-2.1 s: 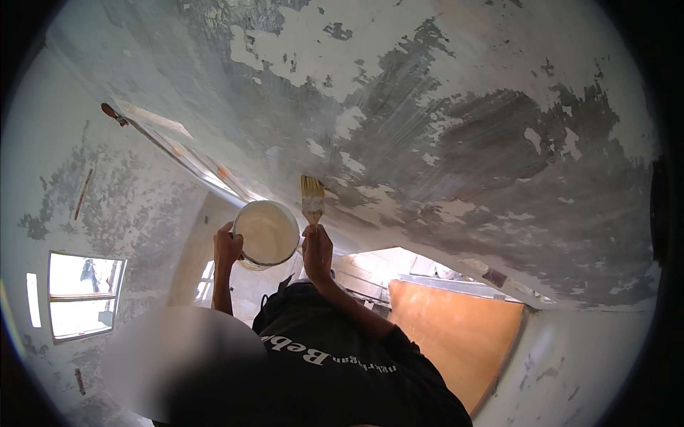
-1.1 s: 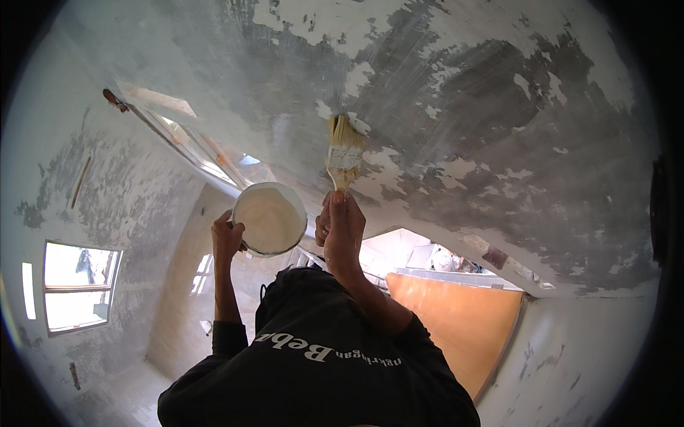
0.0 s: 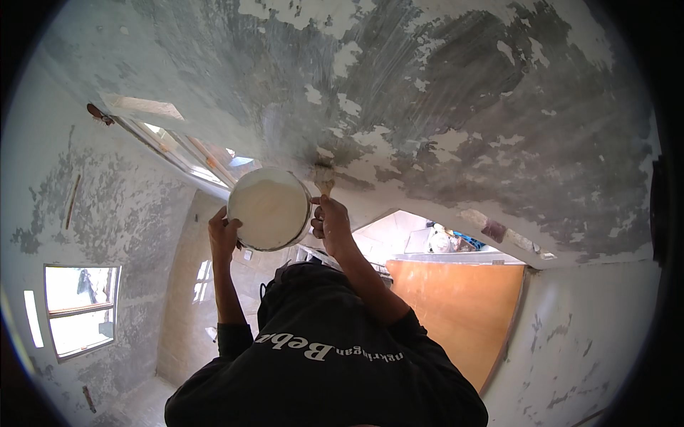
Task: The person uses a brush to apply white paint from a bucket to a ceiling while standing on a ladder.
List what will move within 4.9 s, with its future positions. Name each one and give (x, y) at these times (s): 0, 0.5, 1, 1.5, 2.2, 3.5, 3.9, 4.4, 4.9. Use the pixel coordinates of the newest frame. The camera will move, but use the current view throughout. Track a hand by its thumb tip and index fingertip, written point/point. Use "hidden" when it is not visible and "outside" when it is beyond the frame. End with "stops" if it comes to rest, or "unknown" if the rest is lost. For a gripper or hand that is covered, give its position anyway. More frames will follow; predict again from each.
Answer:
white plastic paint bucket: (269, 209) (263, 215) (264, 214) (268, 213) (301, 227) (288, 218) (293, 218) (290, 222) (285, 234)
paintbrush with wooden handle: (324, 186) (344, 121) (321, 175) (326, 148) (300, 236) (302, 222) (302, 222) (305, 223) (281, 228)
left hand: (237, 223)/(238, 208) (233, 226)/(233, 214) (234, 227)/(232, 210) (236, 223)/(236, 208) (270, 226)/(271, 204) (276, 237)/(273, 219) (276, 239)/(275, 224) (274, 238)/(272, 219) (259, 242)/(258, 218)
right hand: (325, 195)/(312, 202) (343, 157)/(323, 159) (325, 195)/(314, 201) (335, 174)/(317, 185) (316, 244)/(319, 235) (304, 226)/(312, 229) (305, 222)/(313, 226) (307, 225)/(309, 226) (291, 238)/(292, 235)

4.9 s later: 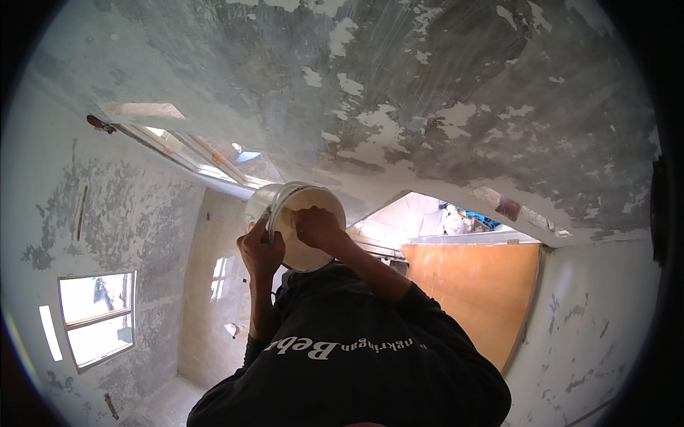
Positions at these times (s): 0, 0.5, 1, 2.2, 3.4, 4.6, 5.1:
white plastic paint bucket: (296, 224) (297, 231) (279, 219) (284, 220) (266, 228) (279, 234) (277, 241)
paintbrush with wooden handle: (292, 219) (285, 227) (290, 201) (339, 191) (338, 161) (359, 156) (348, 166)
left hand: (270, 233)/(268, 209) (260, 239)/(254, 217) (250, 228)/(240, 213) (250, 231)/(242, 211) (235, 241)/(227, 225) (250, 242)/(241, 227) (250, 251)/(240, 235)
right hand: (303, 228)/(304, 225) (294, 231)/(301, 234) (316, 216)/(314, 215) (342, 207)/(335, 208) (339, 185)/(329, 184) (364, 181)/(351, 181) (347, 185)/(339, 188)

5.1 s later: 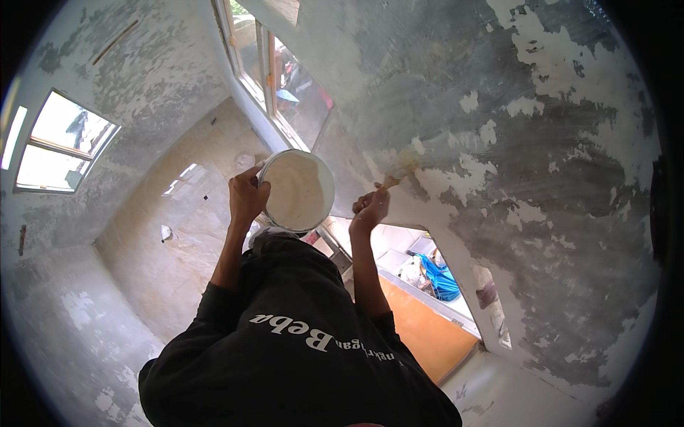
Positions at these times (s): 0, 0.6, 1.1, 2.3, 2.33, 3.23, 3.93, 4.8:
white plastic paint bucket: (295, 192) (287, 195) (283, 192) (264, 187) (264, 188) (260, 176) (258, 179) (281, 180)
paintbrush with wooden handle: (398, 174) (359, 177) (371, 167) (354, 145) (350, 146) (348, 126) (340, 130) (370, 174)
left hand: (264, 183)/(263, 162) (254, 190)/(251, 172) (251, 188)/(248, 171) (230, 188)/(226, 169) (230, 188)/(226, 169) (228, 178)/(223, 160) (226, 178)/(223, 160) (249, 168)/(253, 148)
right hand: (386, 188)/(376, 186) (355, 180)/(348, 181) (361, 180)/(351, 179) (342, 157)/(333, 157) (339, 158)/(331, 159) (338, 142)/(327, 143) (336, 145)/(324, 147) (367, 181)/(356, 181)

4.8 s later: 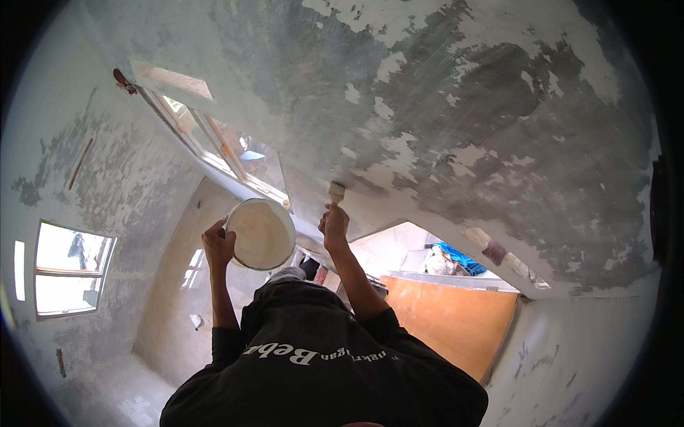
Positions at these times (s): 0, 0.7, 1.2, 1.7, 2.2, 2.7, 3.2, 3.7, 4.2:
white plastic paint bucket: (260, 234) (266, 230) (274, 230) (286, 215) (286, 224) (287, 218) (284, 219) (279, 221) (284, 216)
paintbrush with wooden handle: (336, 195) (334, 174) (337, 192) (420, 123) (345, 209) (343, 213) (377, 182) (342, 213) (346, 206)
left hand: (229, 234)/(226, 216) (235, 229)/(232, 212) (240, 229)/(237, 211) (247, 208)/(249, 183) (251, 216)/(254, 193) (256, 208)/(260, 188) (256, 207)/(260, 190) (250, 213)/(255, 195) (256, 207)/(262, 189)
right hand: (335, 202)/(326, 207) (330, 190)/(322, 191) (336, 201)/(328, 205) (411, 158)/(387, 157) (343, 219)/(336, 222) (341, 220)/(333, 223) (371, 206)/(360, 202) (340, 225)/(332, 224) (343, 218)/(335, 216)

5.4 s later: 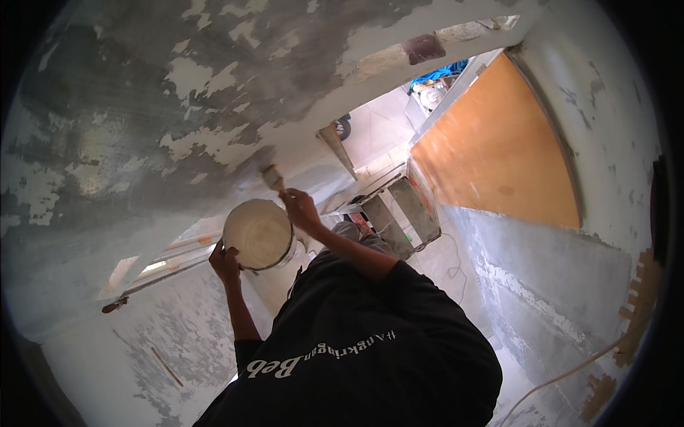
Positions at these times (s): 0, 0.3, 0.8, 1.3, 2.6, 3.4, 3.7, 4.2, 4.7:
white plastic paint bucket: (259, 235) (262, 232) (271, 228) (261, 240) (274, 230) (319, 221) (370, 222) (400, 223) (402, 226)
paintbrush with wooden handle: (275, 181) (261, 178) (311, 184) (270, 192) (276, 192) (339, 215) (389, 229) (416, 230) (409, 232)
left hand: (234, 251)/(227, 234) (238, 246)/(232, 229) (248, 241)/(243, 227) (242, 252)/(240, 240) (257, 246)/(251, 237) (293, 229)/(288, 214) (341, 218)/(343, 200) (377, 210)/(384, 196) (390, 209)/(391, 193)
right hand: (283, 191)/(284, 195) (280, 189)/(279, 189) (318, 189)/(318, 192) (285, 201)/(286, 203) (295, 200)/(294, 200) (359, 218)/(361, 220) (400, 235)/(405, 239) (420, 242)/(424, 249) (419, 240)/(426, 245)

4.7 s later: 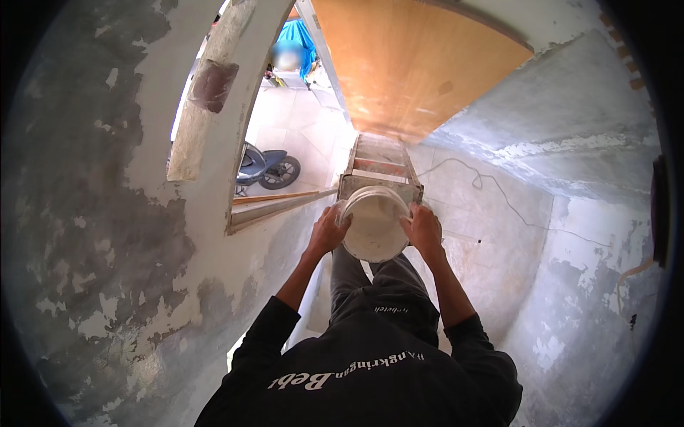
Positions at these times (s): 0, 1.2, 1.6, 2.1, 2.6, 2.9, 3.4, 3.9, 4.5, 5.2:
paintbrush with wooden handle: (389, 219) (375, 234) stops
left hand: (353, 219)/(343, 203) (344, 192)/(337, 188) (341, 191)/(337, 190) (342, 193)/(341, 196) (338, 191)/(341, 198) (339, 190)/(342, 197) (341, 182)/(341, 186) (348, 183)/(347, 183) (351, 181)/(351, 180) (336, 199)/(341, 188)
right hand: (402, 218)/(413, 216) (412, 213)/(419, 216) (417, 212)/(415, 220) (420, 212)/(416, 221) (420, 211)/(416, 222) (420, 211)/(417, 219) (417, 205)/(415, 210) (409, 207)/(417, 196) (411, 205)/(420, 193) (412, 204)/(421, 191)

